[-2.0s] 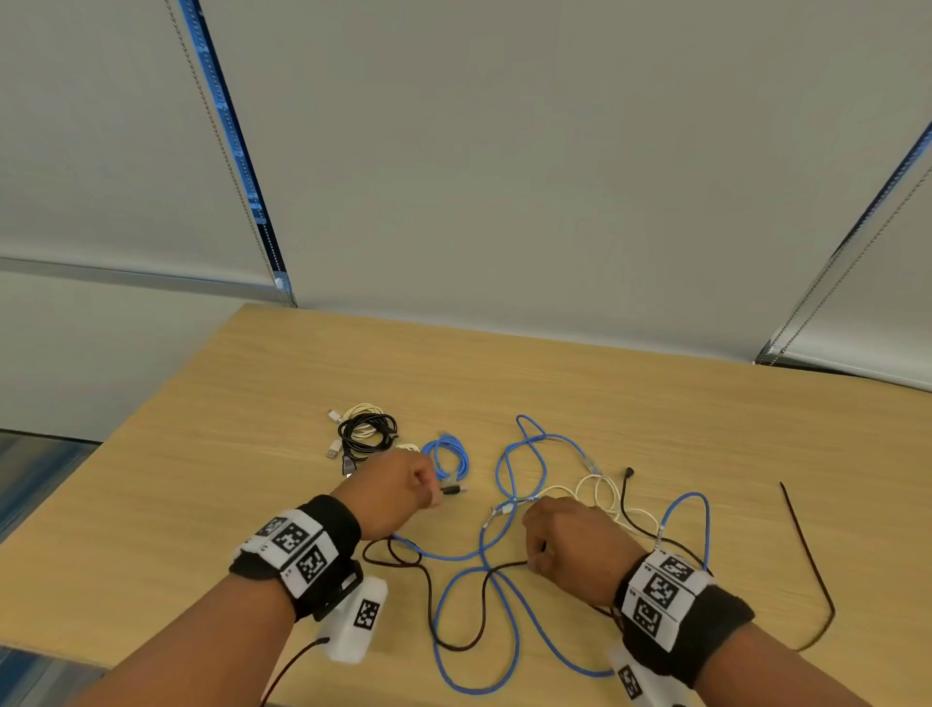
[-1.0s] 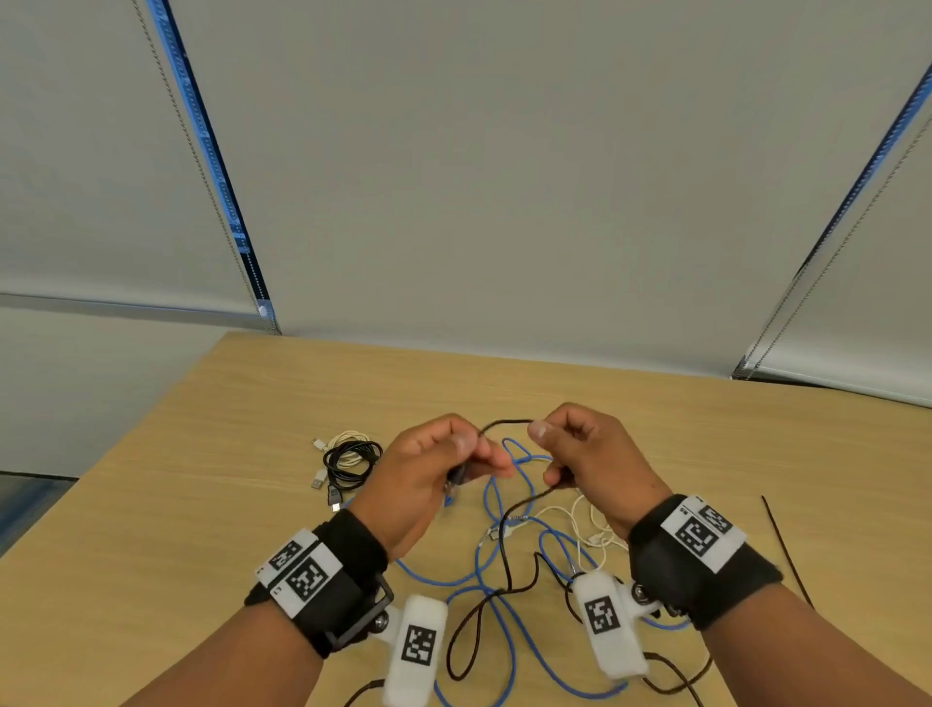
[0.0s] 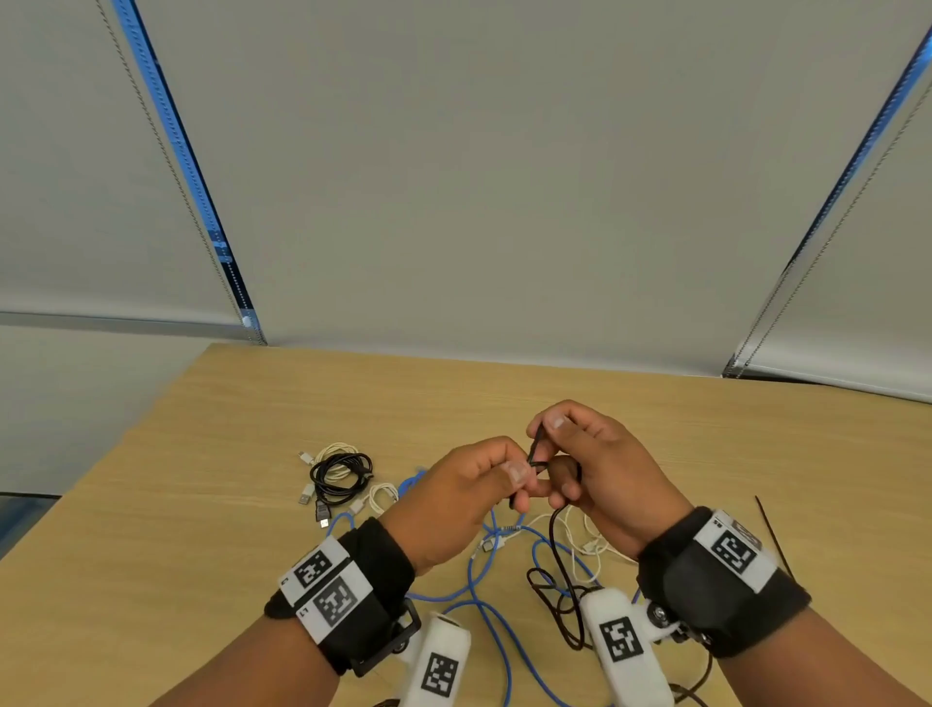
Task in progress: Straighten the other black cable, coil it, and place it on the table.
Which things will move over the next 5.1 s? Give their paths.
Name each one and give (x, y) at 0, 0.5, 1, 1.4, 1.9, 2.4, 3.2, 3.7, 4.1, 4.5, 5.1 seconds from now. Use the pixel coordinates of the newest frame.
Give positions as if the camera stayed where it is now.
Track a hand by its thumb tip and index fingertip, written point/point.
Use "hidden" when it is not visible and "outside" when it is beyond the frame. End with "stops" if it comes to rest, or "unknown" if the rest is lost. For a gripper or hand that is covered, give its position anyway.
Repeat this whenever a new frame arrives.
black cable: (558, 568) (558, 554) (545, 561) (570, 556) (579, 546) (522, 441) (542, 419) (501, 399) (519, 454) (540, 463) (525, 453)
left hand: (515, 459)/(523, 488) (497, 428)/(506, 459) (459, 387)/(464, 418) (485, 437)/(499, 458) (529, 435)/(549, 466) (478, 362)/(521, 361) (523, 427)/(536, 456) (481, 373)/(493, 403) (507, 418)/(522, 434) (515, 425)/(524, 458) (497, 413)/(505, 441)
right hand: (546, 417)/(529, 436) (536, 418)/(525, 421) (491, 476)/(481, 454) (519, 442)/(512, 462) (561, 392)/(548, 399) (503, 483)/(484, 508) (562, 394)/(559, 413) (535, 431)/(522, 448) (521, 468)/(511, 481) (537, 432)/(523, 413) (527, 461)/(525, 442)

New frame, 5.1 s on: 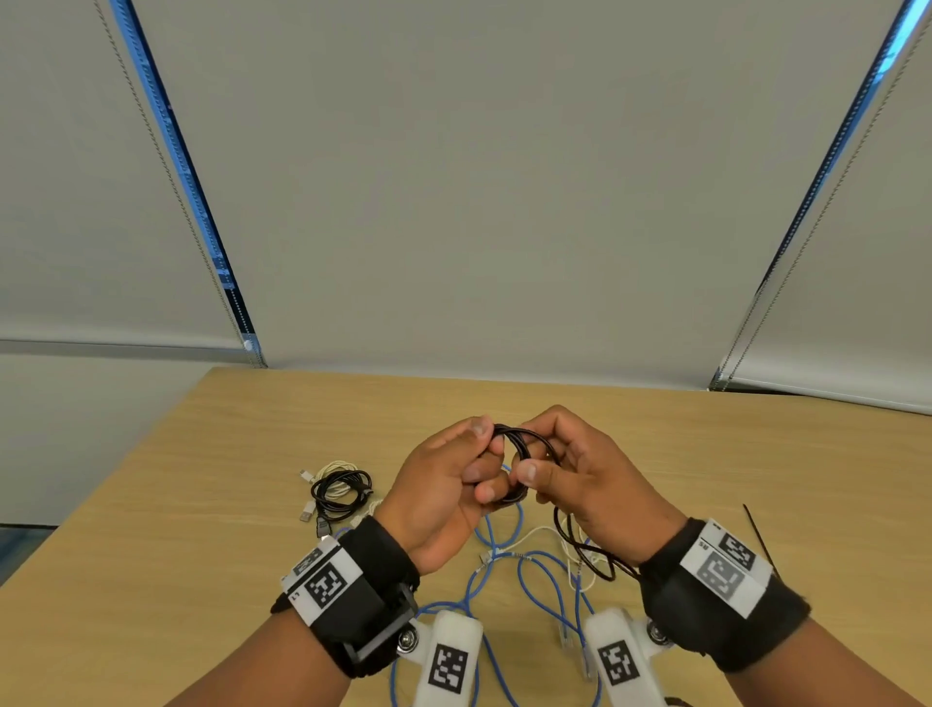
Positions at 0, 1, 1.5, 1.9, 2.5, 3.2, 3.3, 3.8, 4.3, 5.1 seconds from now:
black cable: (515, 459) (500, 440) (497, 437) (468, 421) (474, 384) (553, 453) (545, 472) (537, 449) (410, 327) (535, 449)
left hand: (489, 422)/(498, 448) (495, 433)/(494, 453) (480, 434)/(474, 450) (426, 412)/(418, 427) (453, 361)/(470, 378) (532, 421)/(545, 440) (534, 424)/(546, 442) (503, 406)/(510, 440) (391, 311)/(412, 312) (507, 425)/(515, 448)
right hand: (517, 466)/(515, 449) (521, 472)/(508, 499) (575, 435)/(572, 450) (591, 423)/(586, 440) (521, 496)/(509, 503) (550, 413)/(533, 398) (543, 413)/(526, 409) (563, 388)/(562, 423) (512, 500)/(506, 530) (569, 427)/(546, 434)

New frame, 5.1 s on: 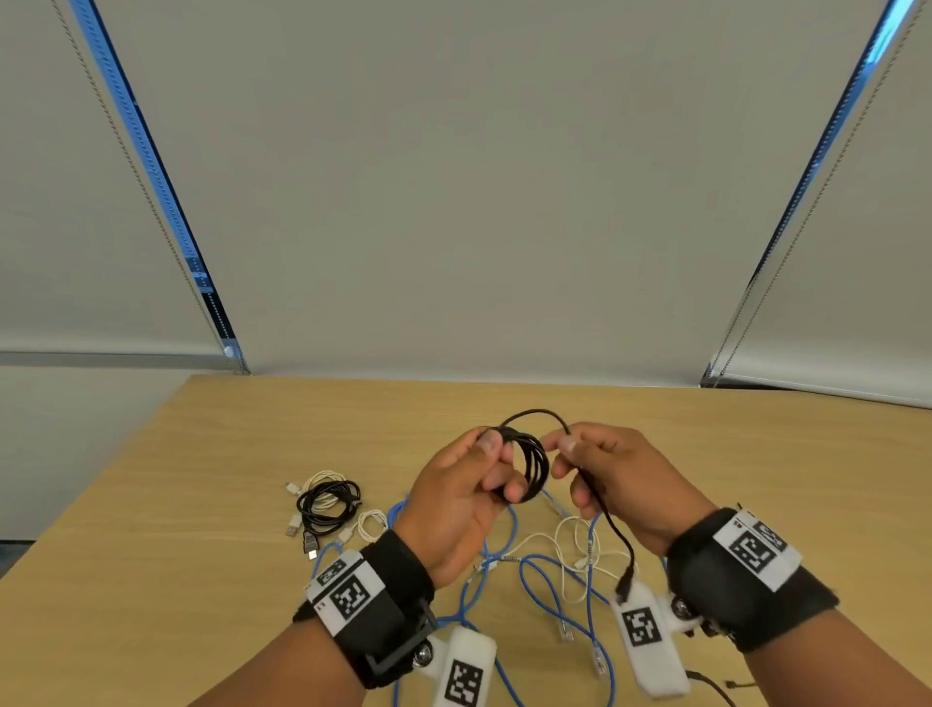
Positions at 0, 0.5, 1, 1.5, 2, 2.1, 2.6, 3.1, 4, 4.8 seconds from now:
black cable: (529, 461) (515, 474) (511, 485) (489, 476) (481, 481) (481, 486) (488, 476) (489, 480) (485, 474) (483, 456)
left hand: (499, 437)/(508, 461) (503, 453)/(512, 465) (495, 449)/(504, 474) (479, 454)/(497, 467) (472, 454)/(488, 475) (473, 459)/(489, 478) (482, 463)/(500, 470) (487, 467)/(501, 470) (471, 457)/(479, 458) (473, 437)/(482, 440)
right hand: (563, 435)/(540, 444) (529, 463)/(527, 480) (535, 480)/(523, 532) (507, 489)/(488, 480) (497, 498)/(481, 498) (501, 496)/(485, 503) (506, 495)/(493, 485) (508, 495)/(500, 498) (519, 484)/(516, 512) (510, 501)/(516, 499)

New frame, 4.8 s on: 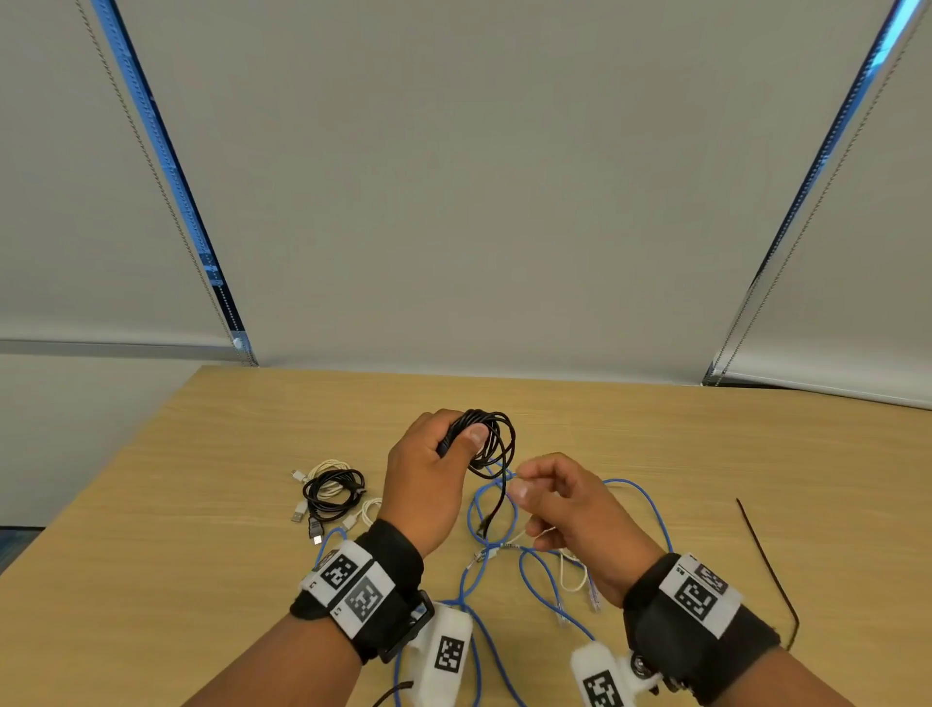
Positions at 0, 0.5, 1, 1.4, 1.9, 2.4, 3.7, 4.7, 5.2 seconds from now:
black cable: (485, 443) (490, 455) (479, 451) (489, 459) (503, 460) (439, 440) (498, 520) (494, 478) (494, 481)
left hand: (475, 424)/(484, 428) (472, 444)/(487, 460) (471, 431)/(482, 433) (489, 447)/(494, 447) (499, 457)/(504, 453) (421, 427)/(430, 427) (491, 488)/(499, 496) (482, 454)/(492, 458) (489, 466)/(474, 467)
right hand: (510, 487)/(516, 485) (538, 458)/(521, 456) (505, 474)/(502, 463) (492, 492)/(484, 480) (511, 473)/(497, 472) (515, 545)/(500, 552) (533, 497)/(516, 486) (510, 454)/(542, 506) (508, 491)/(525, 462)

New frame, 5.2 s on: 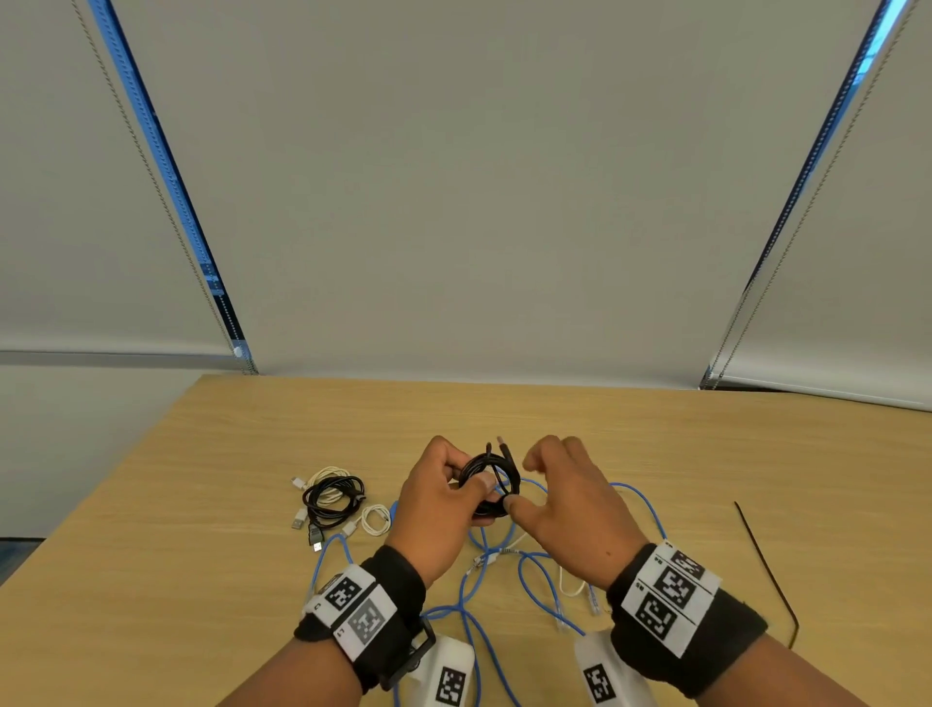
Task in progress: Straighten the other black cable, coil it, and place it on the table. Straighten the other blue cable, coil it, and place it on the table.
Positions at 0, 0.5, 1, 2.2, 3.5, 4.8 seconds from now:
black cable: (491, 485) (490, 508) (493, 489) (449, 492) hidden (345, 525)
blue network cable: (491, 542) (491, 542) (491, 542) (491, 542) (418, 496) (532, 453)
left hand: (486, 471)/(471, 471) (489, 503)/(504, 451) (501, 483)/(492, 469) (435, 480)/(450, 466) (403, 446)/(408, 453) (532, 525)/(520, 501)
right hand: (505, 495)/(522, 466) (531, 476)/(537, 487) (537, 464)/(530, 465) (471, 491)/(483, 484) (415, 579)/(408, 565) (527, 455)/(509, 468)

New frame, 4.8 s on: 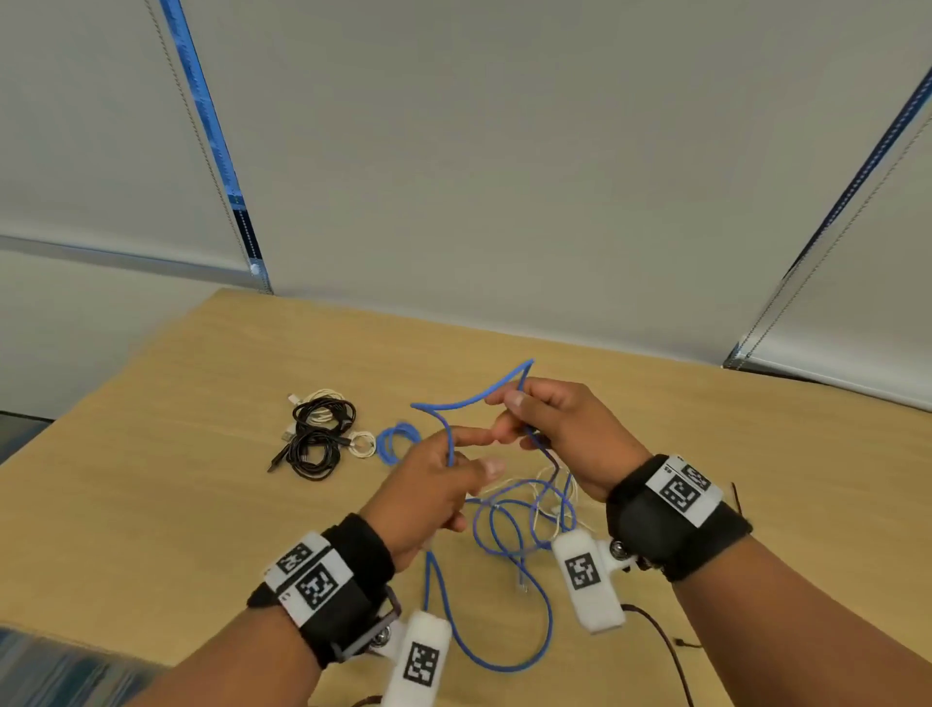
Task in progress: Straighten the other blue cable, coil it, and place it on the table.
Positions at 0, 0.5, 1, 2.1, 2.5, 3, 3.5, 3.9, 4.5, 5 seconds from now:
blue network cable: (502, 383) (352, 324) (393, 348) (487, 506) (513, 348) (443, 389) (454, 411) (477, 421) (519, 335) (458, 426)
left hand: (500, 463)/(495, 440) (389, 326)/(405, 356) (356, 303)/(372, 326) (420, 374)/(425, 373) (452, 374)/(480, 386) (401, 370)/(413, 320) (423, 334)/(448, 310) (351, 316)/(369, 302) (333, 328)/(342, 344) (347, 275)/(361, 281)
right hand: (508, 394)/(487, 404) (449, 446)/(443, 441) (479, 438)/(461, 420) (540, 396)/(518, 389) (535, 405)/(515, 403) (595, 420)/(581, 425) (459, 385)/(469, 338) (527, 402)/(503, 393) (589, 360)/(574, 370) (477, 457)/(465, 468)

